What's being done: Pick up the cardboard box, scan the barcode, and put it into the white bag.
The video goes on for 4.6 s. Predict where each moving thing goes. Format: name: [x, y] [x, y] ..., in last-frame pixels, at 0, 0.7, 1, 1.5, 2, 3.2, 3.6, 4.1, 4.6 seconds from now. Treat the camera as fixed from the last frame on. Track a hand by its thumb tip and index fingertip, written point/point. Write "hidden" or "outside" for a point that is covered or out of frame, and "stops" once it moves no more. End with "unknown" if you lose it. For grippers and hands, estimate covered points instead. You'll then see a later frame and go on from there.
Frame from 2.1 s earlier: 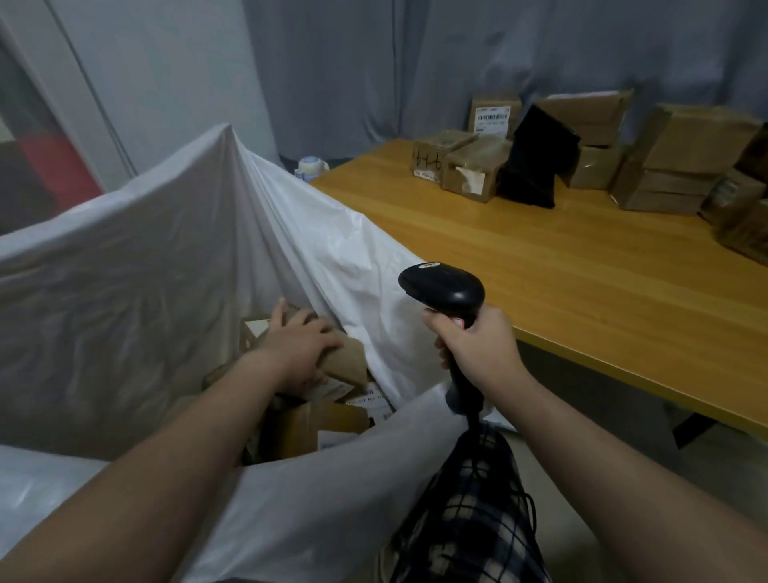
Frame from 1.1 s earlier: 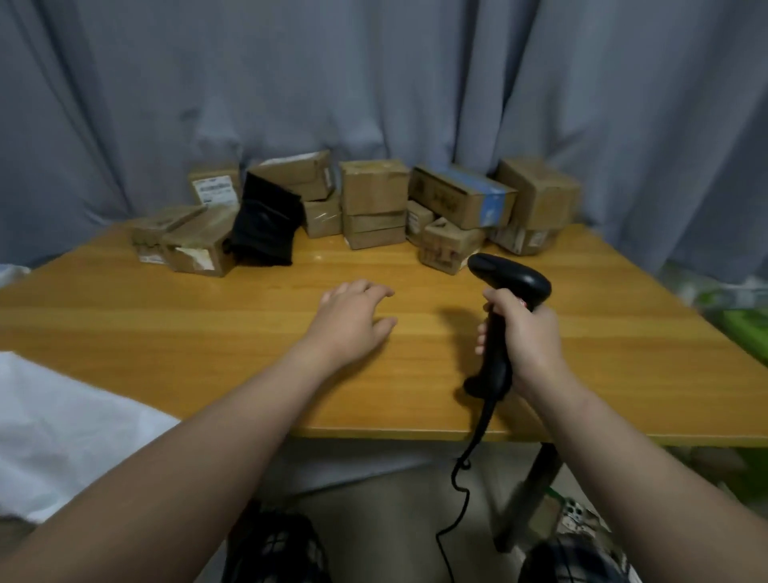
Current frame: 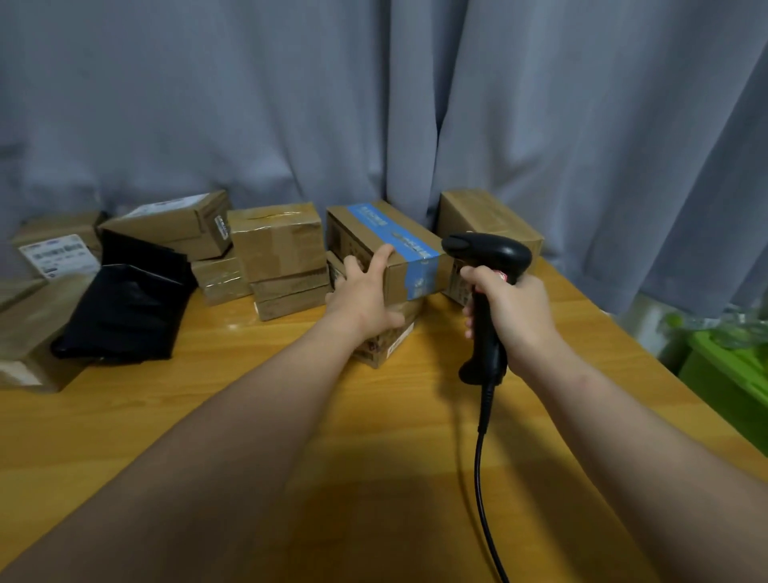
black barcode scanner: [486, 292] [370, 464] [329, 506] [374, 546] outside outside outside outside outside
cardboard box with blue tape: [386, 249] [147, 566] outside outside hidden outside outside outside outside
small printed cardboard box: [386, 337] [215, 552] [120, 553] stops
left hand: [402, 315]/[391, 245] [210, 525]/[205, 398] [184, 500]/[144, 386] outside outside [56, 552]/outside [51, 550]/outside [53, 546]/outside [66, 564]/[13, 490]
right hand: [464, 268]/[468, 286] [316, 433]/[323, 433] [262, 490]/[286, 450] [290, 535]/[336, 468] outside/[211, 580] outside outside outside outside

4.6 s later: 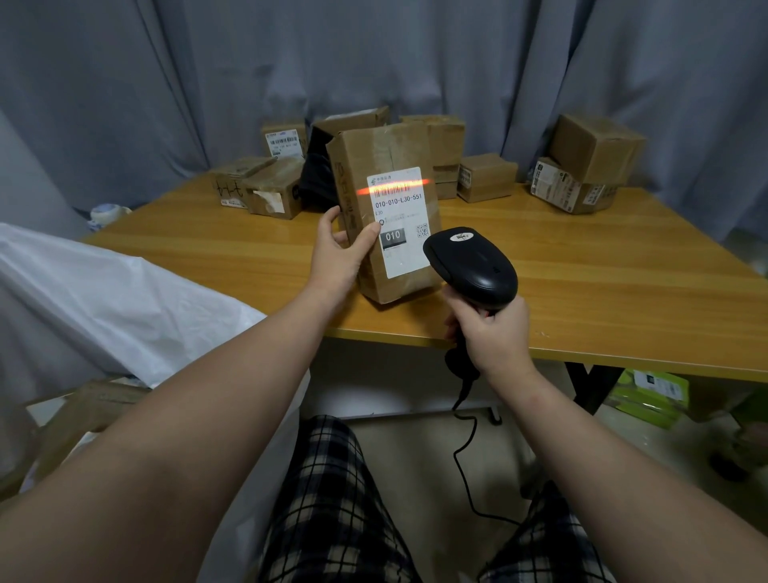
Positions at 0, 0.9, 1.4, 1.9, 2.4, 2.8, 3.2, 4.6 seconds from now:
black barcode scanner: [472, 295] [547, 200] [479, 220] [223, 294] [237, 351] [341, 304] [462, 276] [467, 307]
cardboard box with blue tape: [386, 213] [396, 214] [359, 224] [116, 299] [171, 472] [184, 467] stops
small printed cardboard box: [380, 245] [380, 245] [380, 245] [380, 245] [380, 245] [380, 245] [380, 233] [394, 254]
left hand: [376, 225]/[340, 205] [392, 220]/[350, 200] [345, 225]/[304, 219] [54, 298]/[33, 311] [167, 432]/[138, 413] [251, 327]/[235, 301] [377, 257]/[360, 219] [391, 278]/[351, 221]
right hand: [441, 290]/[447, 293] [492, 183]/[509, 212] [427, 206]/[443, 236] [171, 285]/[194, 310] [195, 346]/[210, 357] [306, 295]/[314, 299] [440, 258]/[444, 270] [440, 306]/[446, 319]

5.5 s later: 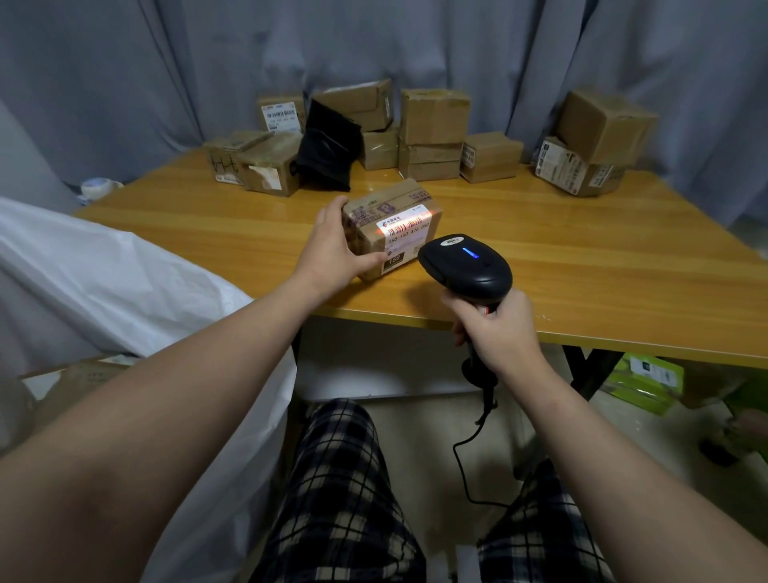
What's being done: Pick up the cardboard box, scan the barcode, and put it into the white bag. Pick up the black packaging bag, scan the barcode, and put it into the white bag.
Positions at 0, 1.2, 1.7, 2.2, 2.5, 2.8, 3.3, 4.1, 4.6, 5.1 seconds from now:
black barcode scanner: [473, 297] [187, 301] [311, 238] [380, 171] [393, 173] [402, 156] [443, 145] [486, 167] [447, 223] [440, 239]
small printed cardboard box: [390, 228] [25, 332] [25, 353] stops
black packaging bag: [326, 147] [326, 147] [326, 147] [326, 147] [328, 144] [339, 125] [354, 163] [404, 213] [370, 193] [364, 195]
left hand: [387, 252]/[346, 189] [86, 335]/[55, 285] [228, 249]/[214, 212] [310, 183]/[318, 153] [317, 169]/[325, 148] [318, 120]/[330, 110] [307, 94]/[313, 108] [383, 177]/[375, 164] [337, 149]/[344, 145] [328, 154]/[334, 150]
right hand: [443, 295]/[451, 307] [145, 303]/[168, 318] [275, 225]/[285, 235] [356, 150]/[357, 170] [373, 153]/[372, 173] [384, 134]/[383, 156] [409, 134]/[418, 138] [435, 176]/[449, 159] [409, 225]/[440, 247] [404, 237]/[415, 250]

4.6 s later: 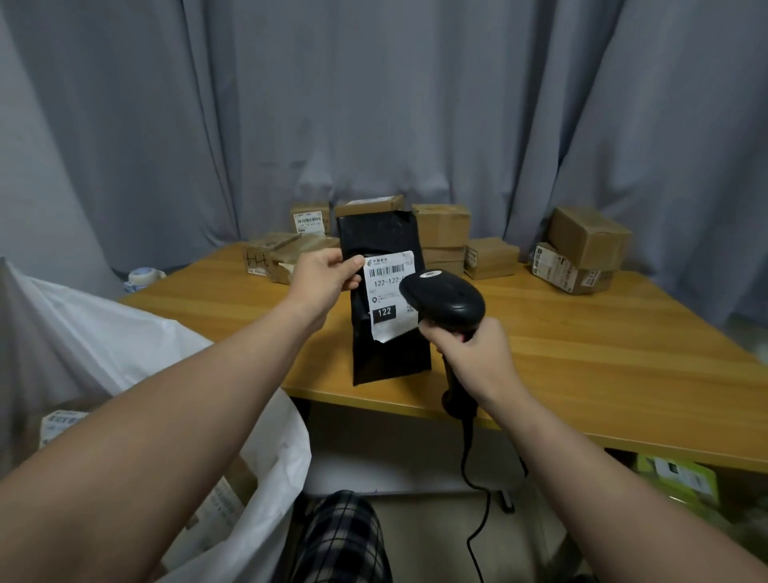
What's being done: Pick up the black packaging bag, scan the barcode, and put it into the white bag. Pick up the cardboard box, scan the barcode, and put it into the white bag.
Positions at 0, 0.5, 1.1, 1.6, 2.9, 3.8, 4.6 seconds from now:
black barcode scanner: [451, 327] [445, 340] [450, 349] [449, 346] [230, 409] [370, 289] [393, 306]
black packaging bag: [385, 296] [380, 296] [375, 298] [372, 291] [152, 486] stops
long cardboard box with yellow note: [298, 255] [298, 255] [298, 255] [298, 255] [298, 255] [305, 253] [336, 290]
left hand: [360, 261]/[365, 259] [352, 264]/[357, 261] [348, 267]/[355, 265] [347, 261]/[356, 258] [154, 425]/[141, 432] [312, 275]/[291, 253] [334, 307]/[321, 285]
right hand: [419, 327]/[446, 348] [414, 336]/[424, 349] [419, 344]/[430, 359] [419, 339]/[428, 351] [191, 407]/[212, 422] [355, 273]/[353, 282] [375, 289]/[374, 300]

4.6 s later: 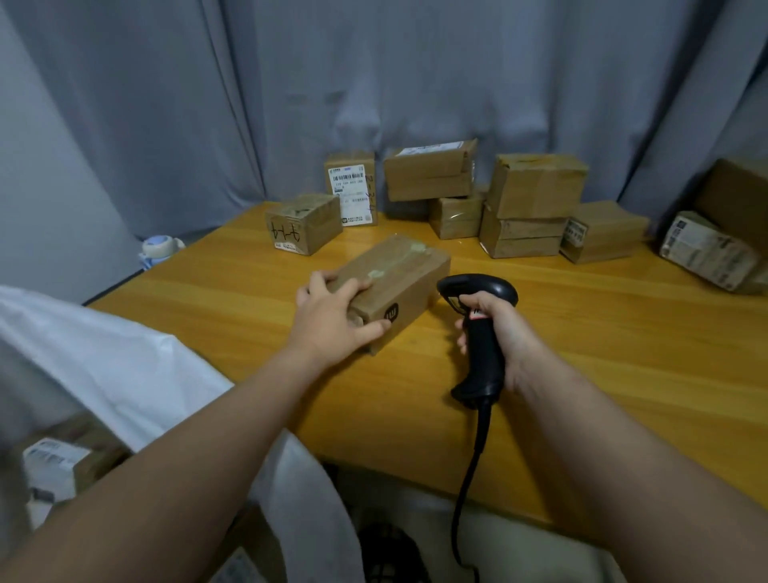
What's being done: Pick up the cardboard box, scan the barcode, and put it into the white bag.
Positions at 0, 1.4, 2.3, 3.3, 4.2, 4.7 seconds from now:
black barcode scanner: [481, 327] [682, 458] [595, 476] [339, 528] [370, 464] [412, 302]
long cardboard box with yellow note: [390, 286] [504, 327] [436, 338] [216, 401] [189, 547] [189, 547]
left hand: [389, 319]/[370, 281] [501, 352]/[450, 248] [435, 384]/[369, 296] [159, 490]/[93, 377] [278, 445]/[252, 383] [327, 294]/[310, 264]
right hand: [454, 299]/[451, 315] [624, 417]/[639, 454] [536, 464]/[548, 479] [289, 503]/outside [322, 447]/[353, 475] [384, 273]/[387, 292]

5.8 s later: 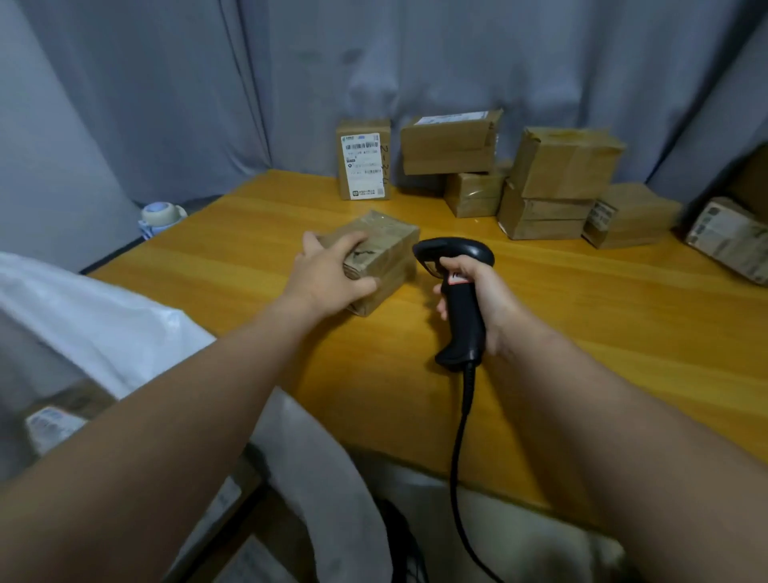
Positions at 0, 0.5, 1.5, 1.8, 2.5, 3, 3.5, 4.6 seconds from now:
black barcode scanner: [458, 291] [696, 416] [745, 502] [699, 528] [681, 539] [692, 563] [690, 575] [358, 503]
small cardboard box with handwriting: [372, 258] [512, 405] [533, 385] [512, 379] [507, 375] [503, 374] [501, 372] outside
left hand: [379, 280]/[366, 236] [456, 328]/[432, 330] [532, 413]/[444, 293] [509, 412]/[420, 305] [510, 414]/[423, 304] [510, 416]/[421, 307] [512, 414]/[418, 307] [250, 529]/[222, 447]
right hand: [435, 262]/[430, 283] [656, 363]/[627, 393] [681, 455]/[703, 515] [627, 493]/[658, 541] [623, 521]/[622, 519] [630, 549]/[629, 539] outside/[631, 553] [307, 487]/[332, 519]

